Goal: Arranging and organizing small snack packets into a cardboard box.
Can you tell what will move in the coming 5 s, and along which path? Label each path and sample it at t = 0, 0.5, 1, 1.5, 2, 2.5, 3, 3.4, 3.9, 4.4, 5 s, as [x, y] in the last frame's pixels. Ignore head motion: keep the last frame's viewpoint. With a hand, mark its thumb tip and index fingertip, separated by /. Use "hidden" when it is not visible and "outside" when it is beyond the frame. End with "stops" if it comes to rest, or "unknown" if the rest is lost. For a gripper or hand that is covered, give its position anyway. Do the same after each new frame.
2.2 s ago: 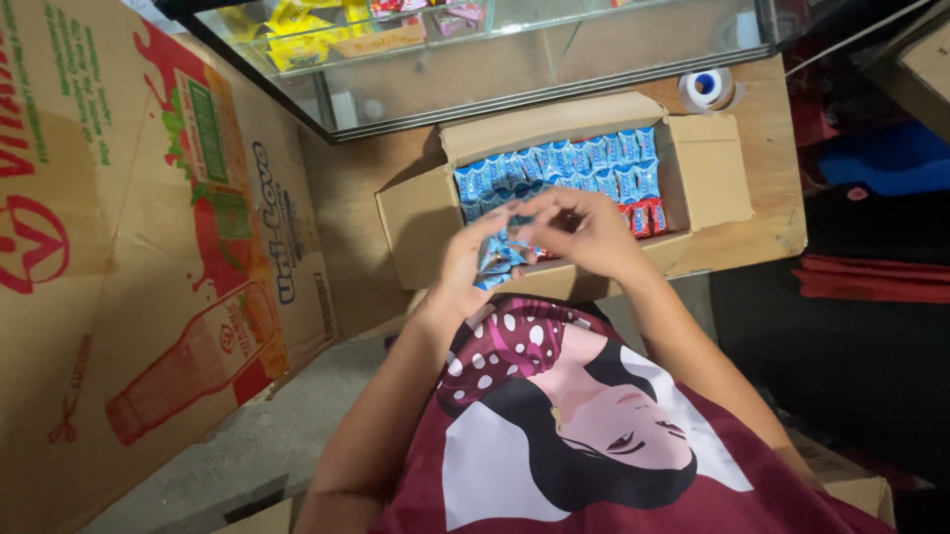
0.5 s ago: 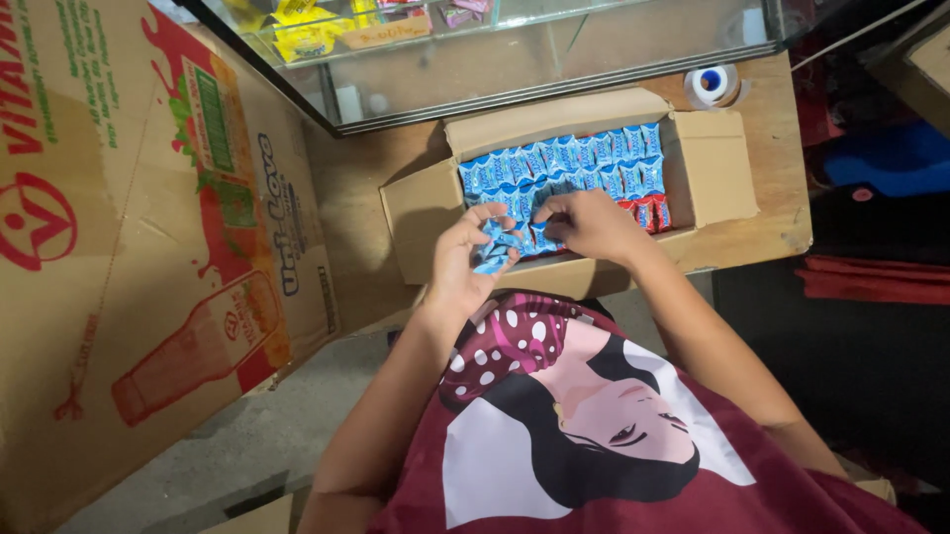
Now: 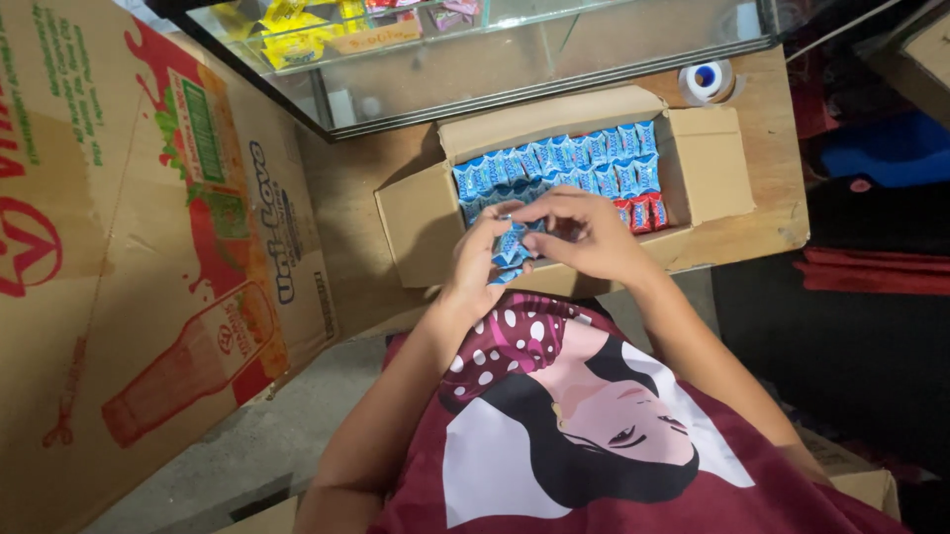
bunch of light blue candy packets: [511, 251] [511, 267] [513, 264] [505, 243] [510, 241] [526, 233] [532, 244] [512, 238] [511, 234] [535, 230] [537, 233]
light blue candy packet: hidden [543, 215] [547, 220] [561, 235] [558, 236] hidden hidden hidden hidden hidden hidden
light blue candy packet: hidden hidden hidden hidden hidden [543, 251] [565, 219] [557, 206] [545, 227] hidden hidden
light blue candy packet: hidden hidden hidden hidden hidden hidden hidden hidden hidden [549, 212] [570, 208]
left hand: [503, 222]/[519, 207] [522, 221]/[527, 223] [543, 222]/[543, 216] [497, 220]/[514, 198] [501, 214]/[524, 199] [511, 194]/[534, 196] [545, 221]/[550, 218] [513, 224]/[520, 210] [495, 241]/[512, 202] [530, 213]/[541, 201] [550, 203]/[559, 199]
right hand: [531, 238]/[521, 220] [558, 201]/[558, 186] [561, 217]/[553, 207] [566, 225]/[568, 223] [568, 220]/[572, 215] [550, 258]/[539, 244] [576, 233]/[582, 215] [568, 200]/[566, 186] [552, 217]/[547, 204] [560, 215]/[556, 205] [594, 199]/[586, 192]

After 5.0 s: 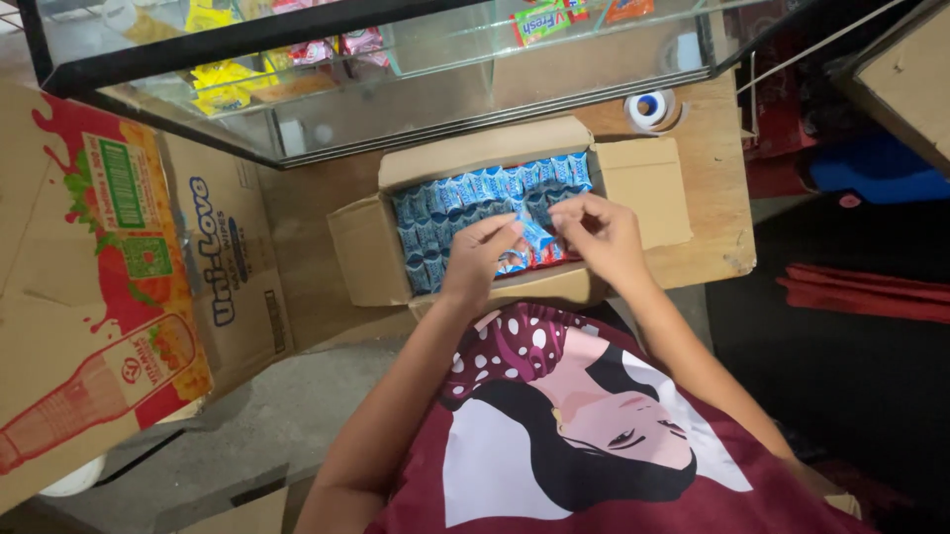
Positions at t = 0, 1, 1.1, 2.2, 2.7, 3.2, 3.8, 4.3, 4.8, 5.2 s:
light blue candy packet: [536, 231] [531, 256] [531, 256] [531, 256] hidden hidden hidden hidden hidden hidden
light blue candy packet: hidden [526, 230] [525, 235] [554, 244] [547, 246] stops
left hand: [516, 226]/[527, 222] [498, 253]/[516, 213] [504, 253]/[522, 213] [521, 242]/[525, 230] [517, 239]/[521, 232] [536, 209]/[543, 204] [543, 200]/[548, 194] [553, 199]/[558, 193] [555, 200]/[560, 196] [547, 214]/[552, 210]
right hand: [558, 221]/[551, 214] [537, 241]/[529, 230] [535, 246]/[523, 231] [564, 235]/[558, 223] [554, 238]/[549, 226] [652, 66]/[644, 64] outside outside outside outside

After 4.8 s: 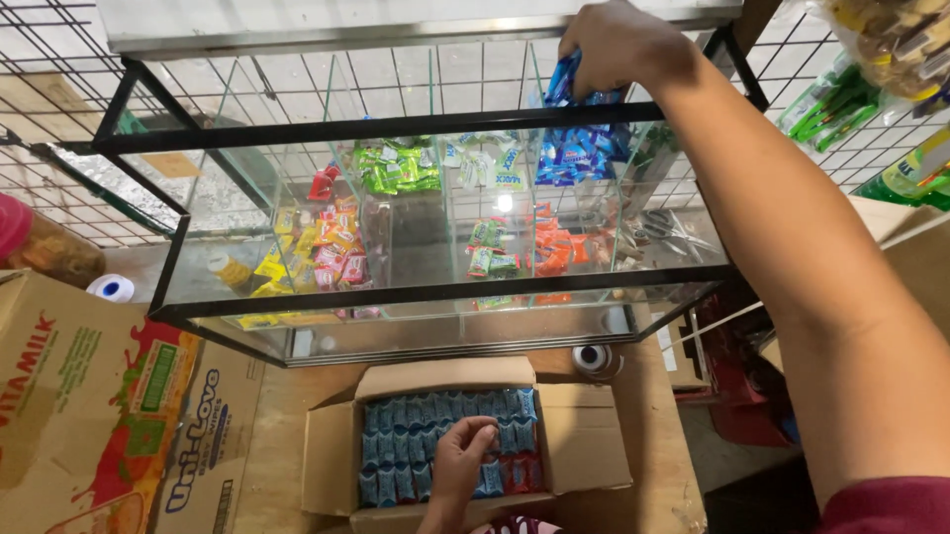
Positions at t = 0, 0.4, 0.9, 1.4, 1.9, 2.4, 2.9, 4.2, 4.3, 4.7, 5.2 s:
bunch of dark blue candy packets: [567, 80] [581, 47] [608, 72] [475, 403] [452, 434] [447, 447] [413, 453] [446, 474] [450, 474] [446, 471] [432, 463]
dark blue candy packet: hidden hidden hidden hidden hidden hidden [487, 438] hidden hidden hidden [470, 477]
dark blue candy packet: hidden hidden hidden hidden hidden hidden hidden [466, 442] [469, 440] [486, 454] [497, 462]
left hand: [488, 428]/[494, 423] [483, 438]/[490, 433] [459, 431]/[481, 419] [456, 373]/[488, 366] [437, 403]/[454, 398] [445, 416]/[456, 419] [406, 423]/[415, 426] [456, 438]/[464, 437] [459, 442]/[467, 443] [454, 435]/[457, 442] [425, 444]/[443, 431]
right hand: [579, 103]/[565, 61] [582, 74]/[580, 32] [608, 80]/[621, 79] [473, 414]/[462, 393] [461, 442]/[452, 418] [435, 480]/[417, 464] [491, 445]/[493, 441] [461, 456]/[465, 433] [466, 454]/[467, 429] [496, 441]/[496, 437] [503, 454]/[501, 446]

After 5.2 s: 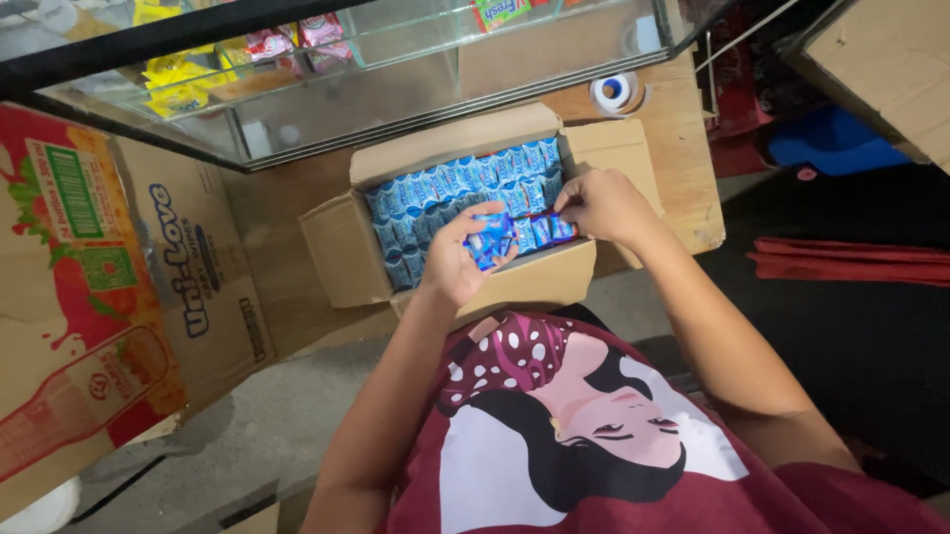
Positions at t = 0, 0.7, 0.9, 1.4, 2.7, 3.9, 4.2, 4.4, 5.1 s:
bunch of dark blue candy packets: [490, 242] [511, 253] [510, 254] [493, 246] [476, 294] [367, 299] [373, 298] [377, 297] [385, 286]
dark blue candy packet: hidden [521, 216] [542, 200] [573, 225] hidden [590, 236] stops
dark blue candy packet: hidden hidden hidden hidden [464, 256] [391, 230] stops
left hand: [479, 223]/[495, 206] [526, 229]/[533, 216] [520, 224]/[525, 215] [486, 226]/[498, 212] [472, 262]/[478, 253] [358, 283]/[361, 261] [370, 278]/[368, 257] [375, 274]/[373, 255] [376, 259]/[380, 239]
right hand: [565, 216]/[559, 211] [539, 216]/[537, 206] [562, 199]/[550, 188] [581, 213]/[571, 220] [492, 250]/[472, 237] [421, 231]/[421, 209] [413, 231]/[422, 217] [411, 235]/[421, 224] [440, 227]/[437, 215]

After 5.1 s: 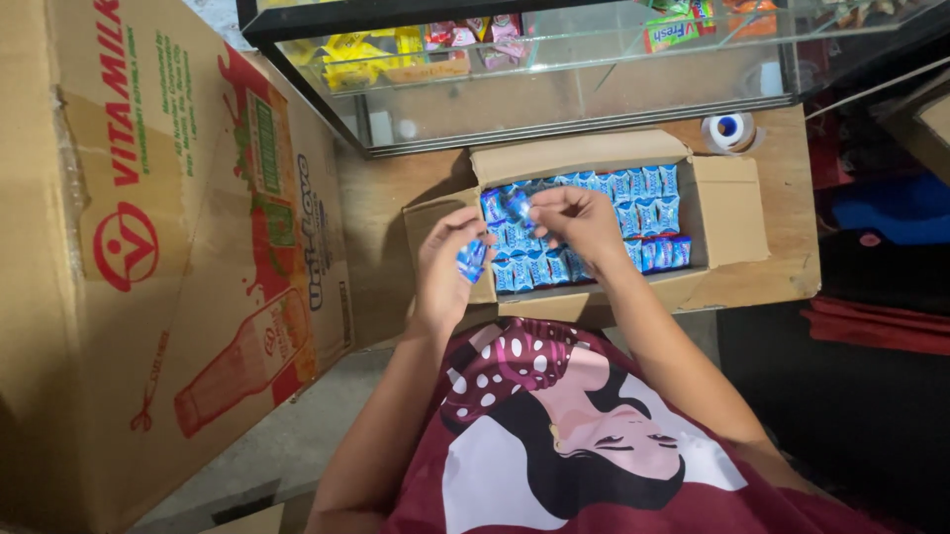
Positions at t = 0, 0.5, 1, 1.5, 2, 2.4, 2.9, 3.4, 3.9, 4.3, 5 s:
bunch of dark blue candy packets: [472, 260] [476, 262] [489, 269] [492, 270] [472, 262] [462, 267] [497, 268] [488, 267] [480, 254] [491, 248] [499, 261]
dark blue candy packet: hidden hidden hidden hidden hidden hidden [522, 224] [529, 197] [515, 200] hidden hidden
dark blue candy packet: hidden hidden hidden hidden hidden hidden hidden hidden hidden [511, 223] [531, 198]
left hand: [472, 231]/[476, 215] [474, 249]/[473, 212] [498, 245]/[498, 220] [509, 242]/[516, 242] [470, 227]/[477, 225] [458, 237]/[470, 231] [506, 230]/[515, 235] [493, 237]/[502, 223] [490, 235]/[488, 224] [495, 222]/[502, 221] [505, 221]/[514, 215]
right hand: [536, 214]/[534, 203] [519, 207]/[522, 205] [529, 209]/[528, 205] [524, 250]/[517, 224] [515, 212]/[527, 201] [507, 214]/[528, 211] [538, 225]/[536, 217] [531, 199]/[534, 204] [513, 209]/[524, 195] [527, 239]/[515, 208] [537, 210]/[534, 195]

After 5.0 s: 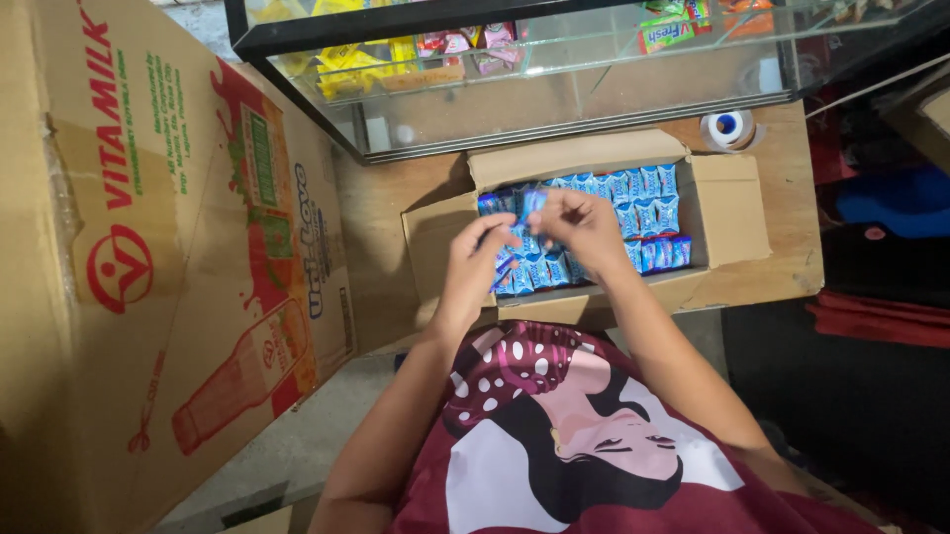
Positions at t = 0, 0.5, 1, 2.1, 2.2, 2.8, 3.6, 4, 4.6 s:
bunch of dark blue candy packets: [502, 268] [490, 262] [504, 270] [517, 231] [518, 230] [494, 261] [516, 235] hidden hidden
dark blue candy packet: hidden hidden [519, 231] [552, 197] [556, 188] stops
dark blue candy packet: hidden hidden hidden hidden hidden hidden hidden [558, 225] [566, 197]
left hand: [506, 228]/[515, 222] [491, 250]/[490, 223] [518, 239]/[519, 233] [522, 240]/[516, 202] [523, 238]/[517, 201] [510, 213]/[514, 204] [513, 190]/[526, 176] [543, 222]/[548, 212] [538, 238]/[551, 211]
right hand: [538, 216]/[534, 201] [532, 210]/[545, 194] [530, 220]/[527, 215] [553, 200]/[556, 201] [558, 199]/[555, 204] [575, 202]/[581, 191] [543, 230]/[543, 223] [562, 230]/[560, 219] [571, 201]/[578, 194]

